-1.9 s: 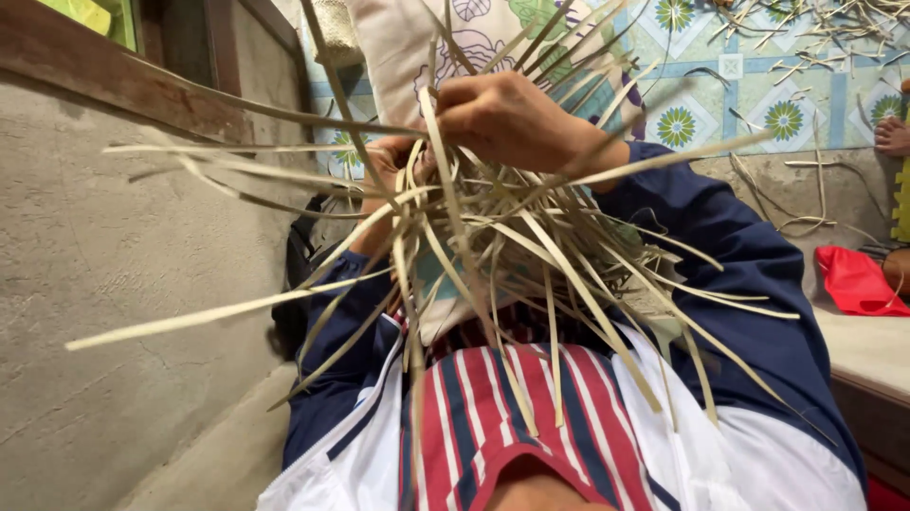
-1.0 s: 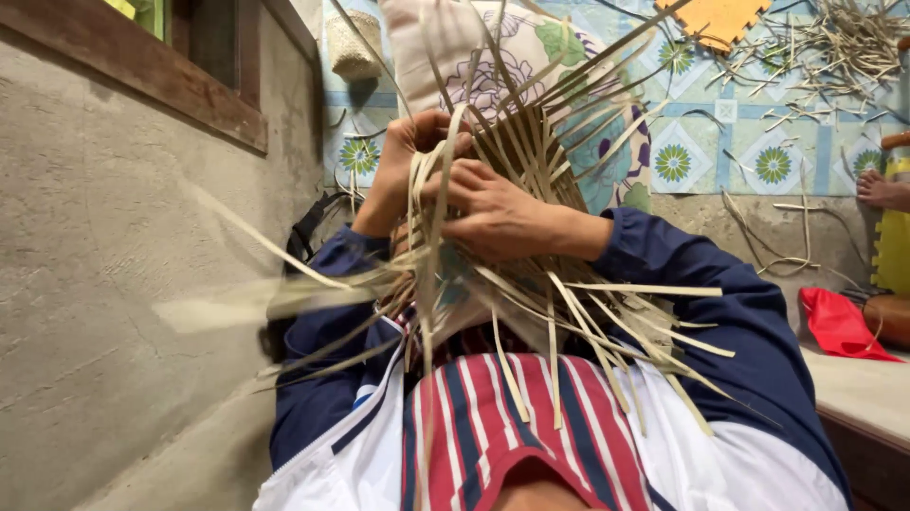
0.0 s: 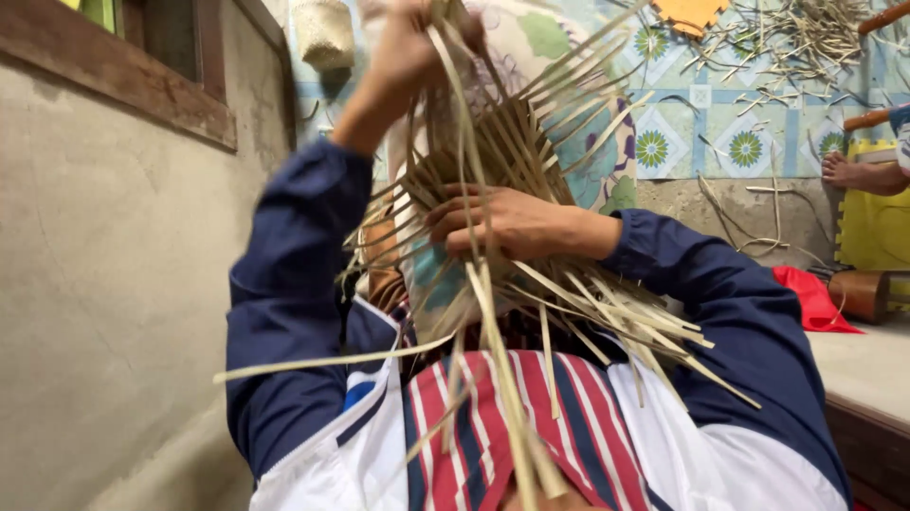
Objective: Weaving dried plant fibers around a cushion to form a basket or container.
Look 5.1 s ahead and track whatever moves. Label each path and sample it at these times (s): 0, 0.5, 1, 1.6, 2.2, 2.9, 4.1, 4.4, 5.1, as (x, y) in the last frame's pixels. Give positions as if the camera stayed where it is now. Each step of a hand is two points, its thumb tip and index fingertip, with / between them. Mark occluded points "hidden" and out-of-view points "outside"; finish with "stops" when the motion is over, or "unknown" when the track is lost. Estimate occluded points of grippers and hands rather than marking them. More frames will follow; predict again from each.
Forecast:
partly woven dried leaf strip basket: (491, 168) (479, 149) (514, 116) (524, 108) (542, 103) (529, 102) (527, 90) (551, 80) (551, 90)
right hand: (474, 273)/(454, 256) (525, 283)/(521, 239) (618, 160)/(616, 163) (690, 149)/(690, 143) (587, 231)/(578, 213) (495, 223)/(487, 224) (588, 234)/(571, 222) (501, 220)/(492, 159) (520, 211)/(491, 193)

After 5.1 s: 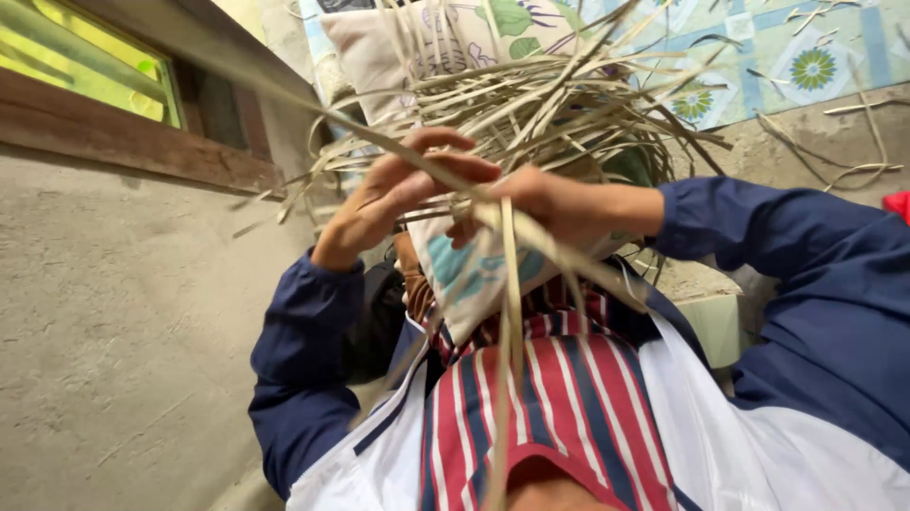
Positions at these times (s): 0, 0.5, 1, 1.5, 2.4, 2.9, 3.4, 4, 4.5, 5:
partly woven dried leaf strip basket: (498, 121) (523, 89) (508, 92) (511, 102) (517, 116) (508, 120) (509, 123) (505, 103) (504, 106) (510, 85)
left hand: (424, 182)/(472, 141) (500, 191)/(479, 147) (494, 183)/(485, 173) (500, 182)/(492, 175) (482, 210)/(493, 198) (486, 214)/(489, 225) (488, 204)/(497, 204) (488, 185)/(493, 189) (494, 205)/(496, 197) (494, 174)/(486, 161)
right hand: (502, 235)/(475, 224) (473, 125)/(464, 144) (525, 192)/(506, 152) (521, 185)/(514, 172) (551, 193)/(540, 186) (536, 207)/(531, 210) (529, 209)/(525, 206) (507, 183)/(509, 185) (506, 185)/(503, 183) (502, 163)/(500, 161)

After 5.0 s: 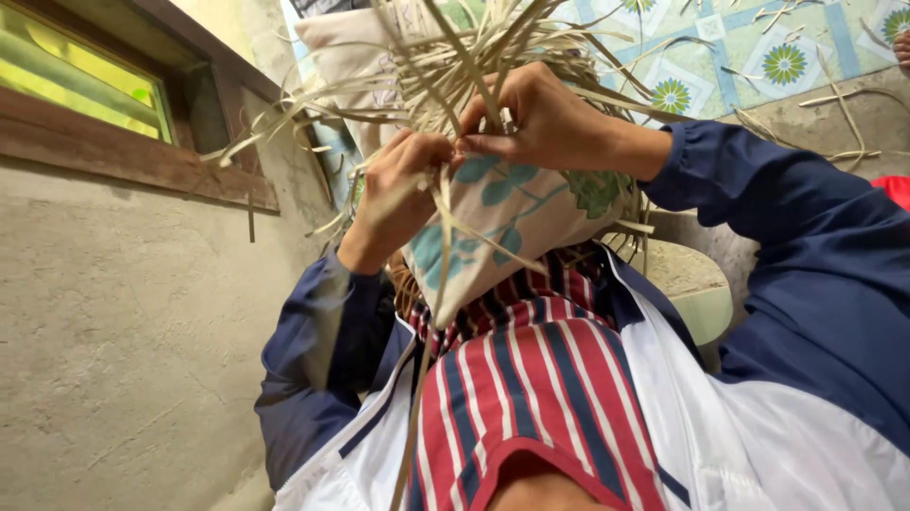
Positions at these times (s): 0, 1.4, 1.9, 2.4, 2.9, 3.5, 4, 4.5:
partly woven dried leaf strip basket: (469, 74) (486, 97) (463, 101) (466, 74) (462, 61) (458, 70) stops
left hand: (460, 160)/(451, 147) (448, 143)/(447, 146) (457, 152)/(459, 150) (443, 115)/(437, 124) (454, 130)/(437, 119) (422, 159)/(468, 127) (437, 136)/(438, 139) (438, 144)/(442, 128)
right hand: (467, 149)/(465, 146) (535, 160)/(517, 146) (616, 160)/(620, 153) (443, 187)/(503, 152) (411, 153)/(489, 80) (432, 141)/(477, 69) (422, 153)/(452, 96) (439, 149)/(455, 107)

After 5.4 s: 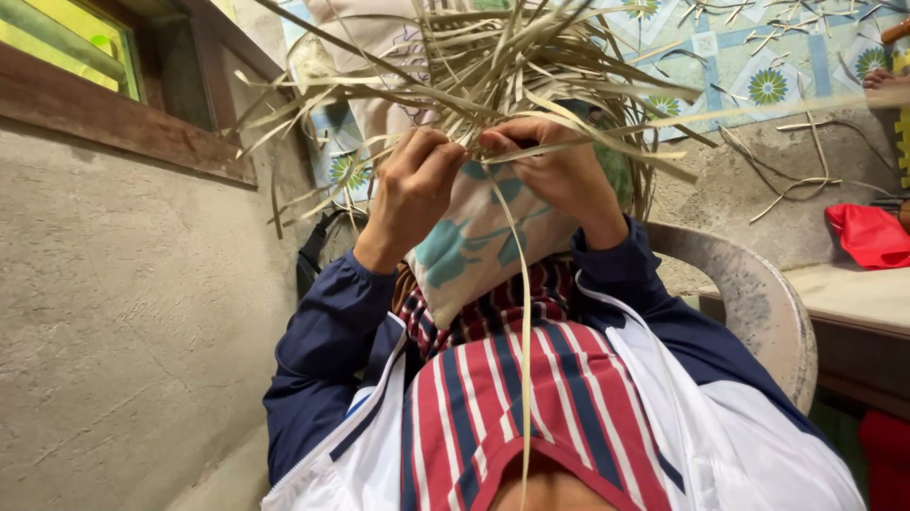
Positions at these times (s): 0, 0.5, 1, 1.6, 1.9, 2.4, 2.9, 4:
partly woven dried leaf strip basket: (498, 71) (487, 89) (487, 96) (488, 96) (484, 96) (494, 90) (486, 95) (480, 114)
left hand: (464, 145)/(464, 152) (454, 155)/(459, 162) (448, 162)/(457, 168) (457, 166)/(461, 168) (456, 170)/(462, 169) (456, 175)/(461, 161) (451, 168)/(463, 168) (453, 182)/(451, 176)
right hand: (488, 140)/(482, 142) (476, 181)/(464, 162) (468, 165)/(463, 163) (479, 157)/(472, 156) (473, 161)/(471, 148) (469, 165)/(475, 137) (463, 163)/(466, 163) (461, 198)/(473, 200)

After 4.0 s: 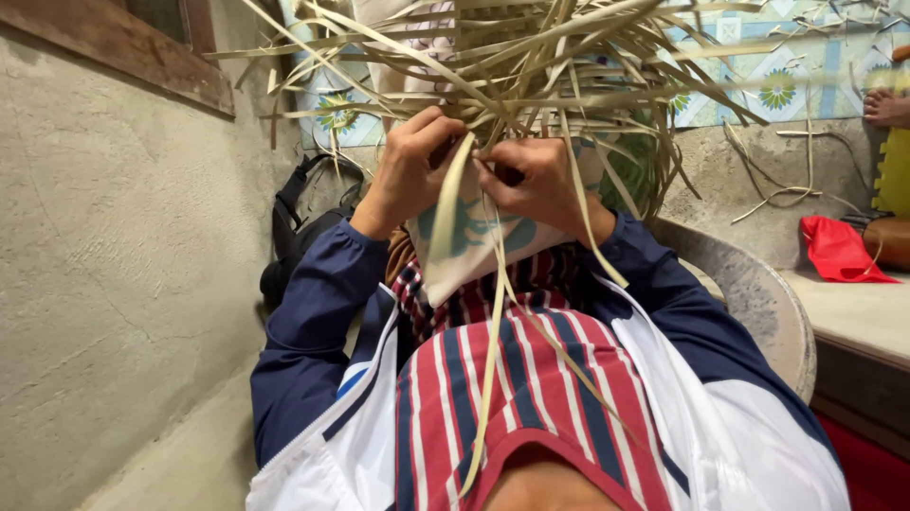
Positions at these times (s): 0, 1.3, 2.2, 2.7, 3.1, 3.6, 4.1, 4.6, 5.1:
partly woven dried leaf strip basket: (512, 71) (517, 68) (535, 50) (533, 41) (529, 32) (525, 41) (523, 34) (529, 37) (540, 67)
left hand: (469, 143)/(469, 137) (480, 142)/(464, 143) (483, 144)/(487, 133) (484, 144)/(490, 136) (478, 143)/(487, 130) (482, 138)/(482, 132) (481, 140)/(476, 136) (483, 141)/(488, 132) (493, 146)/(485, 142)
right hand: (476, 163)/(488, 167) (480, 167)/(477, 162) (482, 144)/(489, 87) (550, 121)/(586, 123) (532, 173)/(518, 118) (517, 119)/(526, 113) (505, 116)/(508, 113) (506, 97)/(516, 107) (508, 166)/(498, 165)

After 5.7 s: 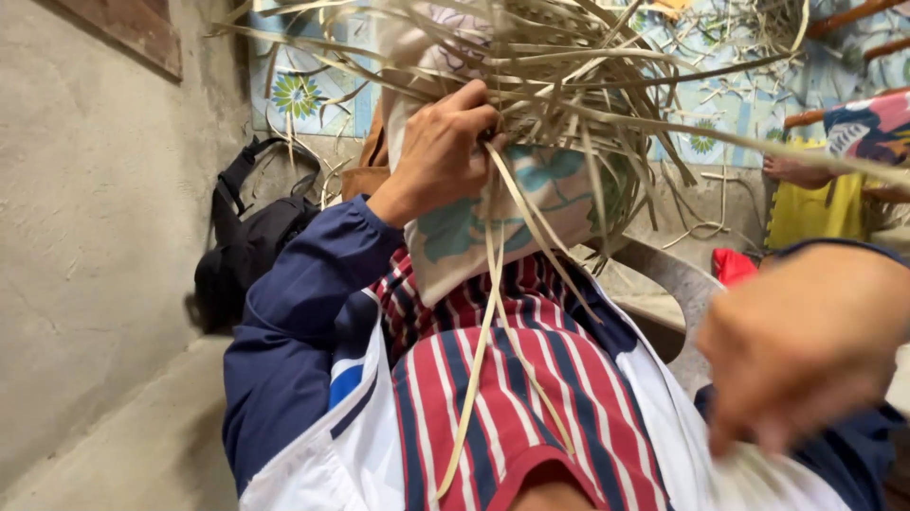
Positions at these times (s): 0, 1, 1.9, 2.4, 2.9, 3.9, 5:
partly woven dried leaf strip basket: (540, 78) (559, 75) (555, 74) (561, 64) (568, 57) (568, 82) (561, 72)
left hand: (486, 141)/(486, 135) (508, 141)/(501, 145) (510, 155)/(509, 152) (509, 167)/(511, 153) (528, 142)/(514, 153) (533, 146)/(526, 144) (511, 150)/(506, 145)
right hand: (731, 418)/(707, 427) (526, 148)/(524, 153) (520, 150)/(517, 157) (523, 163)/(527, 160) (547, 136)/(553, 141) (542, 169)/(531, 169) (557, 286)/(520, 294)

